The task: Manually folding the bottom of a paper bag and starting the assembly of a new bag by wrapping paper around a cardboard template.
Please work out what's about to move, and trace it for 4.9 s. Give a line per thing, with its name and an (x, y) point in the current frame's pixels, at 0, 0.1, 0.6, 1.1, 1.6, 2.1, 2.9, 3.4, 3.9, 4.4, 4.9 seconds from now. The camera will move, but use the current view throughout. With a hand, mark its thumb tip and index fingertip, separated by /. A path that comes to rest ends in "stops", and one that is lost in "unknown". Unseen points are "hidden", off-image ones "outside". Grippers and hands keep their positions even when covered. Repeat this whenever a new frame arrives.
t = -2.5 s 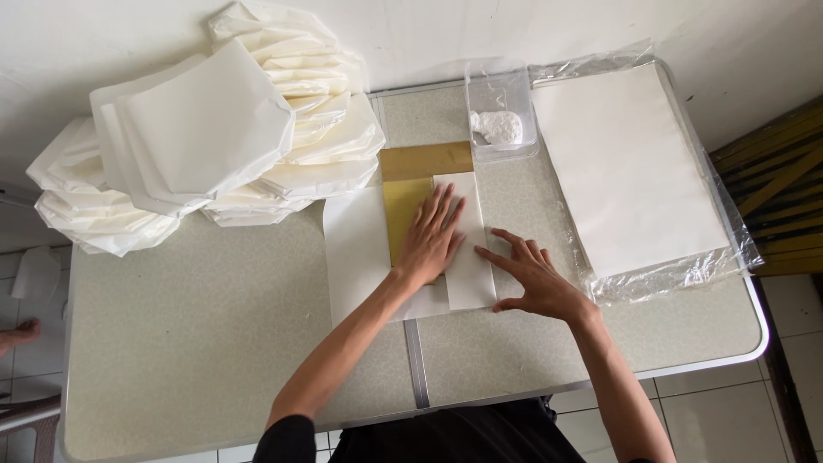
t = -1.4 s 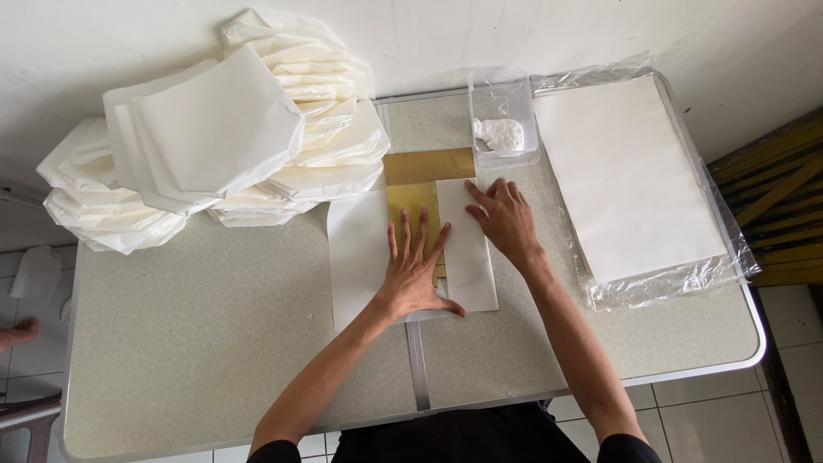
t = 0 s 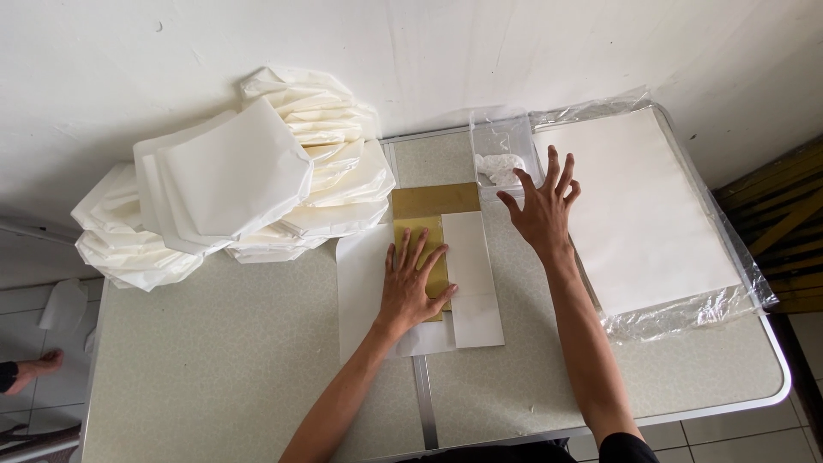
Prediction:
right hand: (498, 194)/(518, 174) (500, 193)/(518, 173) (447, 232)/(443, 215) (454, 230)/(446, 222) (454, 232)/(446, 223) (465, 229)/(442, 223) (476, 227)/(448, 220) (478, 227)/(449, 226) (478, 230)/(452, 238) (478, 230)/(450, 231) (475, 231)/(448, 201)

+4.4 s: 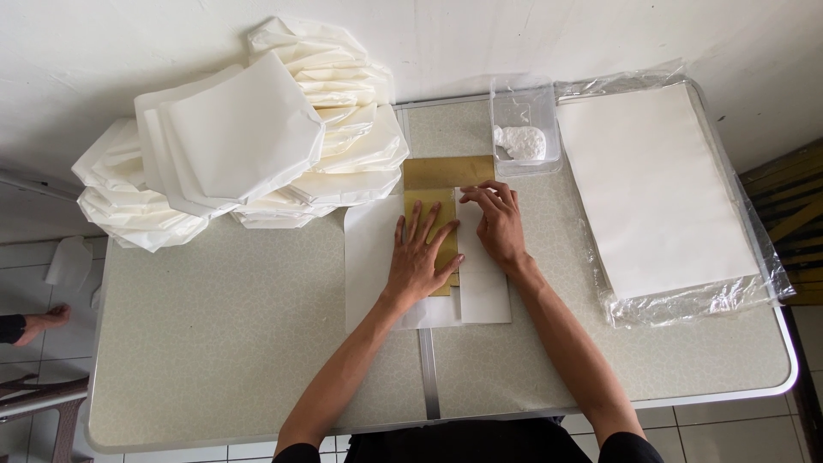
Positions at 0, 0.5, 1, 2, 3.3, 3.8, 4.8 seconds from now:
left hand: (463, 259)/(459, 224) (462, 259)/(459, 223) (465, 258)/(454, 213) (465, 251)/(444, 203) (444, 234)/(435, 236) stops
right hand: (491, 205)/(461, 206) (488, 206)/(462, 173) (484, 211)/(466, 211) (486, 222)/(459, 229) (567, 178)/(540, 158) (482, 216)/(464, 216) (484, 220)/(456, 218)

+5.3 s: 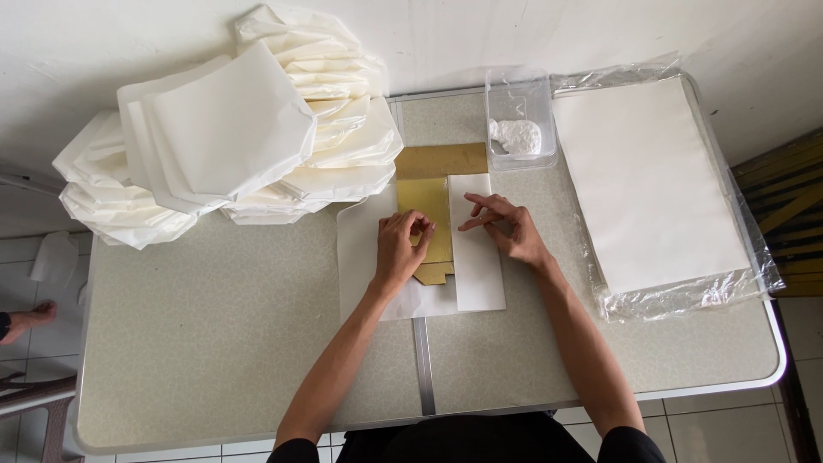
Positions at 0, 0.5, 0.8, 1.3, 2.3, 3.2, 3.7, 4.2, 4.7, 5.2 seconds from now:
left hand: (435, 226)/(429, 227) (431, 226)/(430, 208) (430, 225)/(433, 212) (437, 229)/(439, 214) (463, 261)/(445, 199) (460, 246)/(455, 214) (459, 245)/(455, 214) (457, 243)/(455, 213) (433, 233)/(455, 212) (432, 234)/(454, 214)
right hand: (488, 231)/(465, 197) (479, 227)/(448, 228) (510, 205)/(478, 198) (493, 209)/(457, 202) (482, 229)/(451, 244) (560, 176)/(545, 157) (551, 172)/(544, 160) (550, 173)/(539, 144) (502, 217)/(481, 206) (483, 240)/(457, 244)

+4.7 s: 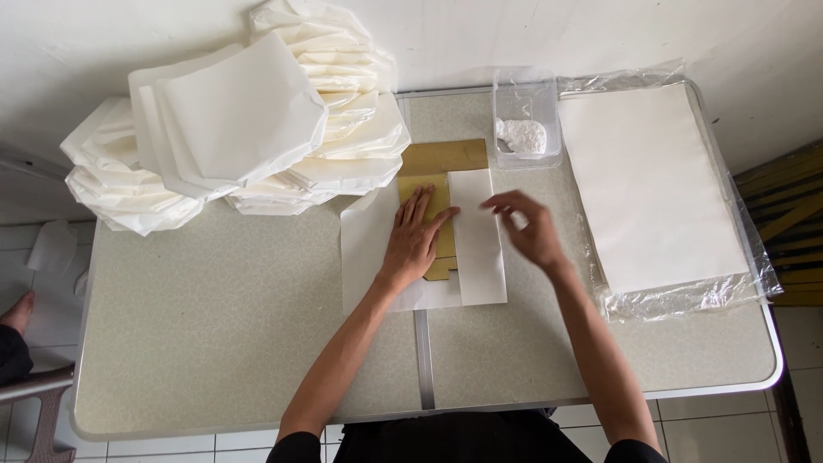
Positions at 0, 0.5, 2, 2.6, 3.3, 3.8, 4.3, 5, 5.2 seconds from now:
right hand: (505, 214)/(484, 202) (485, 237)/(459, 240) (486, 238)/(455, 257) (490, 235)/(456, 248) (492, 231)/(466, 229) (484, 229)/(466, 229) (483, 227)/(467, 225) (492, 214)/(474, 208) (523, 157)/(515, 144)

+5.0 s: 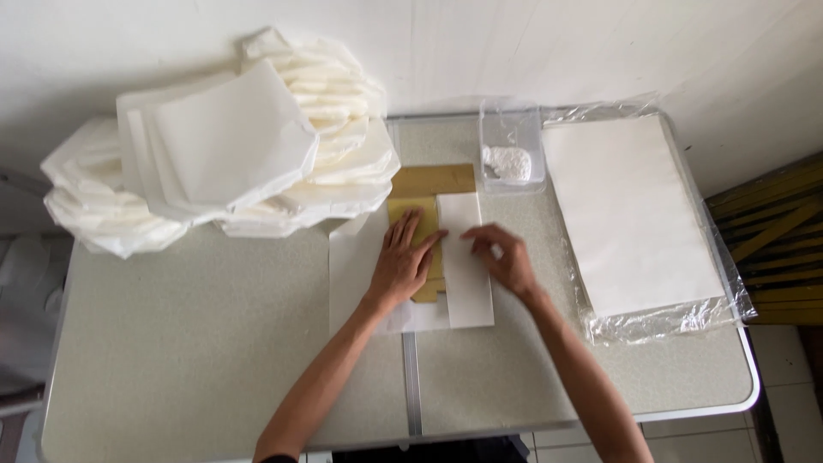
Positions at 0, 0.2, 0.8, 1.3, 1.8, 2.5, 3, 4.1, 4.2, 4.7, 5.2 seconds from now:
right hand: (480, 243)/(463, 237) (511, 189)/(503, 177) (508, 191)/(519, 164) (476, 258)/(469, 249) (468, 286)/(452, 283) (476, 286)/(451, 304) (482, 285)/(452, 302) (487, 299)/(464, 308) (500, 259)/(479, 259) (516, 174)/(519, 172) (546, 192)/(525, 179)

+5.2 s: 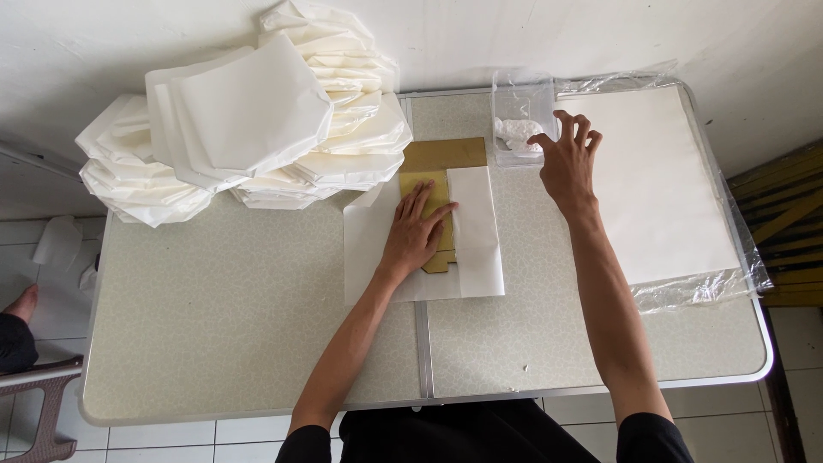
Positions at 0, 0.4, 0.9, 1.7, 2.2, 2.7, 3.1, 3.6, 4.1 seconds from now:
white paper sheet: (423, 235) (423, 235) (423, 235) (423, 235) (423, 235) (423, 235) (423, 235) (426, 244) (449, 242)
left hand: (441, 222)/(456, 205) (440, 223)/(456, 206) (440, 224)/(455, 206) (440, 224)/(456, 206) (441, 224)/(455, 206) (445, 231)/(454, 206) (395, 226)/(387, 211) (361, 228)/(353, 222) (430, 207)/(428, 210)
right hand: (557, 160)/(535, 147) (528, 171)/(529, 154) (463, 284)/(457, 283) (492, 267)/(457, 275) (491, 276)/(463, 291) (482, 247)/(469, 218) (464, 256)/(461, 212) (465, 287)/(459, 213) (465, 286)/(458, 214)

